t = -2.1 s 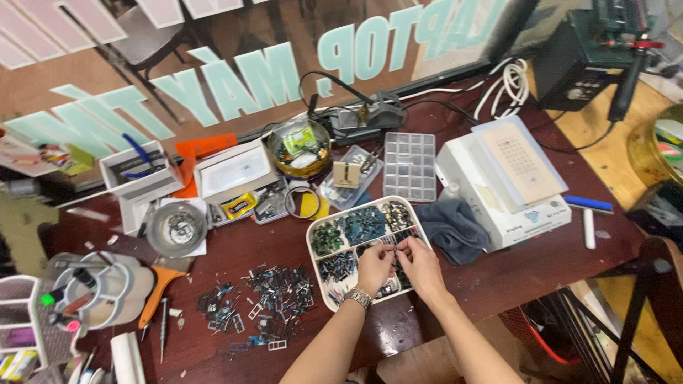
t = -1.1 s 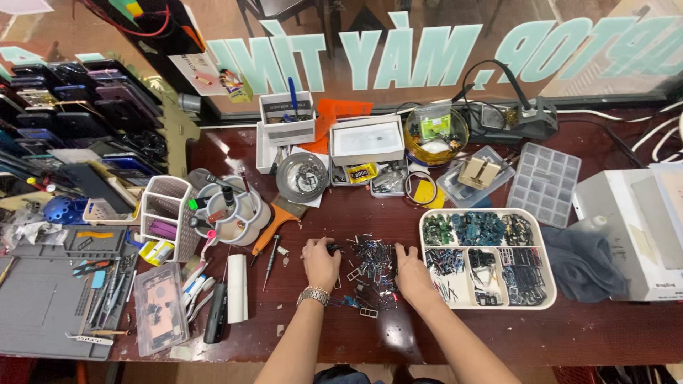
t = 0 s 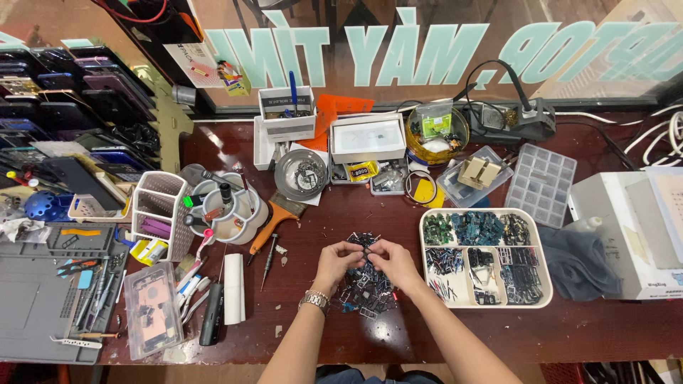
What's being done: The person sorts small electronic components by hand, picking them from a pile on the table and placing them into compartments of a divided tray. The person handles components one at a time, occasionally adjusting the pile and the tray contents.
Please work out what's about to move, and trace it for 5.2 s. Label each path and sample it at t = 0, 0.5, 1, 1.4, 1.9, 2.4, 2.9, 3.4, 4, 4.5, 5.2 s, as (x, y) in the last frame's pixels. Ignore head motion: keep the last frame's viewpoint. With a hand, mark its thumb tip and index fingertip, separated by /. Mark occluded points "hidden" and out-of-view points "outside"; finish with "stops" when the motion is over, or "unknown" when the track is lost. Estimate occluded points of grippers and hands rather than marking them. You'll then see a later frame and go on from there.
pile of small phone components: (367, 282) (366, 274) (370, 282) (370, 279) (376, 267) (376, 267) (376, 267) (376, 267) (367, 275) (374, 271) (374, 271)
small teal circuit board: hidden hidden (366, 252) (380, 252) (438, 245) (490, 234) hidden hidden hidden hidden hidden
small teal circuit board: hidden hidden hidden hidden hidden hidden hidden hidden (356, 268) (385, 250) (482, 225)
left hand: (360, 253)/(362, 250) (348, 253)/(344, 242) (363, 254)/(365, 252) (363, 258)/(358, 254) (433, 243)/(433, 242) (464, 245)/(469, 230) (456, 232)/(457, 222) (363, 251)/(361, 250) (352, 269)/(347, 266) (380, 249)/(378, 245) (470, 249)/(478, 231)
right hand: (371, 258)/(370, 254) (379, 264)/(380, 253) (370, 251)/(371, 251) (380, 252)/(379, 249) (444, 246)/(441, 242) (491, 236)/(496, 230) (460, 232)/(466, 230) (393, 252)/(394, 248) (366, 276)/(362, 267) (389, 257)/(392, 251) (485, 228)/(490, 224)

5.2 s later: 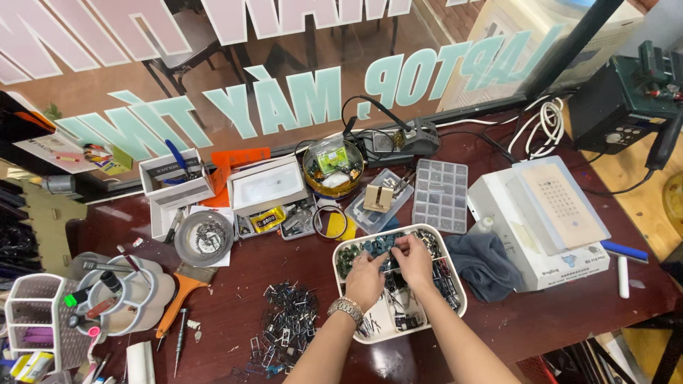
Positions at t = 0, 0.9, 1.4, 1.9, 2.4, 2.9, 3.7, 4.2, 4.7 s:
pile of small phone components: (288, 322) (288, 322) (288, 322) (276, 331) (280, 326) (287, 322) stops
dark SIM card tray: hidden hidden hidden hidden hidden (269, 302) (316, 288) (402, 287) (443, 278)
left hand: (380, 275)/(386, 255) (323, 277)/(325, 272) (258, 326)/(254, 322) (251, 339)/(248, 336) (246, 333)/(244, 332) (259, 307)/(258, 309) (314, 288)/(316, 284) (394, 285)/(396, 282) (425, 295)/(430, 282)
right hand: (394, 249)/(398, 244) (346, 271)/(348, 266) (298, 307)/(297, 302) (259, 328)/(263, 305) (261, 321)/(264, 307) (281, 296)/(282, 293) (321, 294)/(322, 289) (405, 292)/(405, 288) (447, 286)/(450, 278)

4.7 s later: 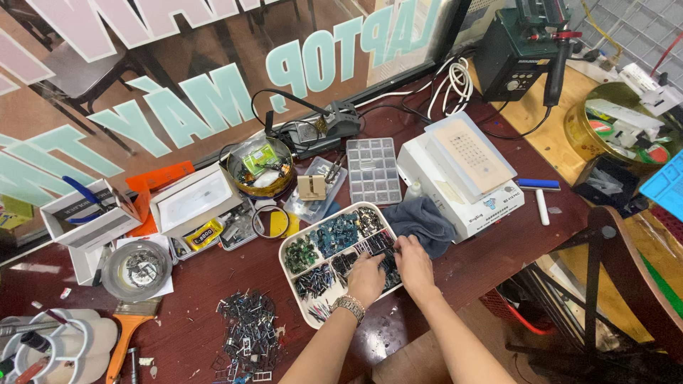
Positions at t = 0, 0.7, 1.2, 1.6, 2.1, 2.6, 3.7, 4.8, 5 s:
dark SIM card tray: (393, 250) (364, 255) hidden hidden hidden hidden hidden hidden hidden
silver-edged SIM card tray: hidden hidden hidden hidden hidden hidden (240, 312) (274, 292) (297, 283)
left hand: (380, 270)/(382, 256) (360, 263)/(361, 254) (263, 295)/(265, 289) (226, 340)/(225, 334) (215, 379)/(213, 372) (222, 381)/(219, 377) (231, 321)/(232, 314) (270, 289)/(274, 286) (292, 284)/(293, 280)
right hand: (398, 256)/(399, 248) (369, 255)/(373, 252) (283, 294)/(282, 288) (247, 346)/(241, 339) (240, 358)/(227, 351) (241, 358)/(238, 350) (243, 312)/(245, 306) (274, 299)/(268, 294) (299, 279)/(298, 275)

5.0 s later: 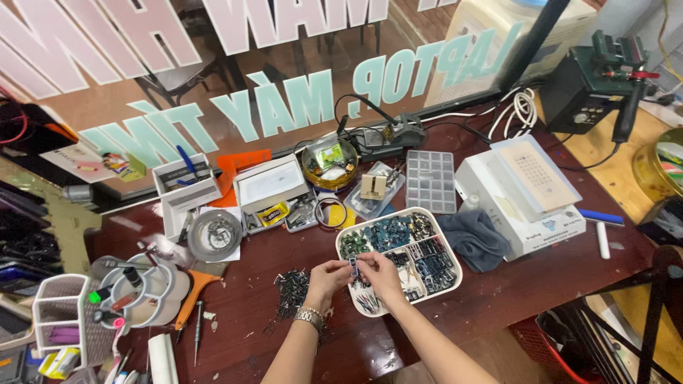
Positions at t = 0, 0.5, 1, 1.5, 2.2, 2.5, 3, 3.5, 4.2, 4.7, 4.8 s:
pile of small phone components: (297, 295) (297, 295) (297, 295) (297, 295) (308, 304) (304, 300) stops
silver-edged SIM card tray: (353, 267) (424, 262) (417, 262) hidden hidden hidden hidden hidden hidden hidden hidden
small thin metal phone part: hidden hidden hidden hidden hidden hidden hidden (285, 302) (383, 272) (414, 277) (415, 282)
left hand: (348, 267)/(349, 265) (412, 269)/(413, 262) (410, 272)/(411, 261) (388, 274)/(389, 265) (292, 283)/(296, 279) (261, 316)/(259, 312) (258, 367)/(253, 348) (279, 307)/(280, 302) (380, 276)/(380, 273) (400, 271)/(401, 267) (399, 271)/(398, 267)
right hand: (358, 263)/(357, 259) (428, 263)/(431, 258) (421, 263)/(426, 258) (418, 260)/(423, 259) (316, 298)/(314, 288) (285, 321)/(281, 315) (275, 333)/(270, 325) (290, 300)/(288, 295) (386, 271)/(385, 268) (420, 282)/(421, 279) (422, 286)/(421, 283)

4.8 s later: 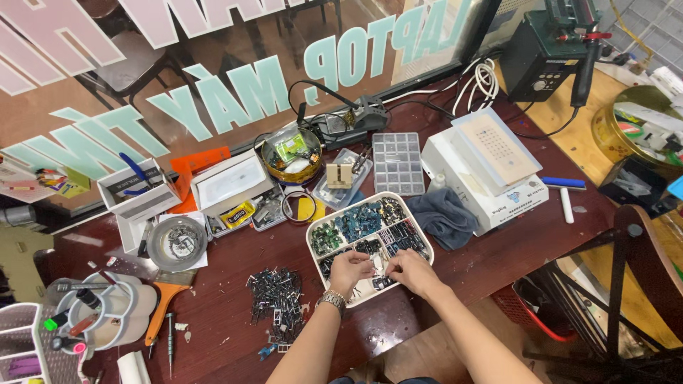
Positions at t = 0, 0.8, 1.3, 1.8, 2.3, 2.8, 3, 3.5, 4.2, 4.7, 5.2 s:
pile of small phone components: (277, 303) (277, 303) (277, 303) (277, 303) (273, 309) (266, 309) (260, 312) (256, 313) (249, 313) (253, 314) (265, 307)
small thin metal phone part: (385, 273) (403, 239) (380, 238) hidden hidden hidden hidden hidden hidden hidden hidden
left hand: (370, 263)/(369, 259) (382, 255)/(386, 251) (374, 253)/(378, 248) (282, 273)/(283, 270) (260, 300)/(249, 294) (248, 298)/(245, 298) (245, 293)/(236, 287) (244, 294)/(240, 295) (242, 289)/(243, 277) (239, 286)/(240, 284) (254, 271)/(262, 266)
right hand: (393, 276)/(391, 273) (406, 241)/(405, 237) (385, 240)/(385, 235) (313, 264)/(312, 259) (275, 294)/(269, 283) (270, 283)/(271, 277) (276, 285)/(273, 278) (262, 284)/(261, 275) (257, 286)/(249, 272) (260, 283)/(260, 277) (265, 270)/(268, 271)

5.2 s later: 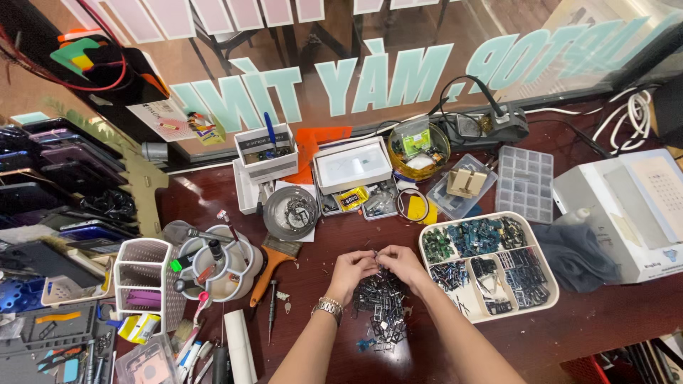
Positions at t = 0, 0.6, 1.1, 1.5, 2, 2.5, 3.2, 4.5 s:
bunch of small blue phone parts: (377, 257) (399, 264) (446, 272) (459, 270) (439, 273) hidden hidden hidden
left hand: (370, 257)/(375, 253) (391, 259)/(397, 258) (445, 269)/(444, 266) (449, 265)/(450, 269) (422, 259)/(424, 258) (388, 263)/(386, 265) (343, 259)/(340, 255) (346, 268)/(348, 268)
right hand: (379, 258)/(378, 259) (407, 258)/(402, 260) (453, 269)/(449, 269) (468, 272)/(467, 267) (456, 279)/(445, 272) (422, 270)/(425, 269) (378, 247)/(380, 231) (352, 270)/(349, 266)

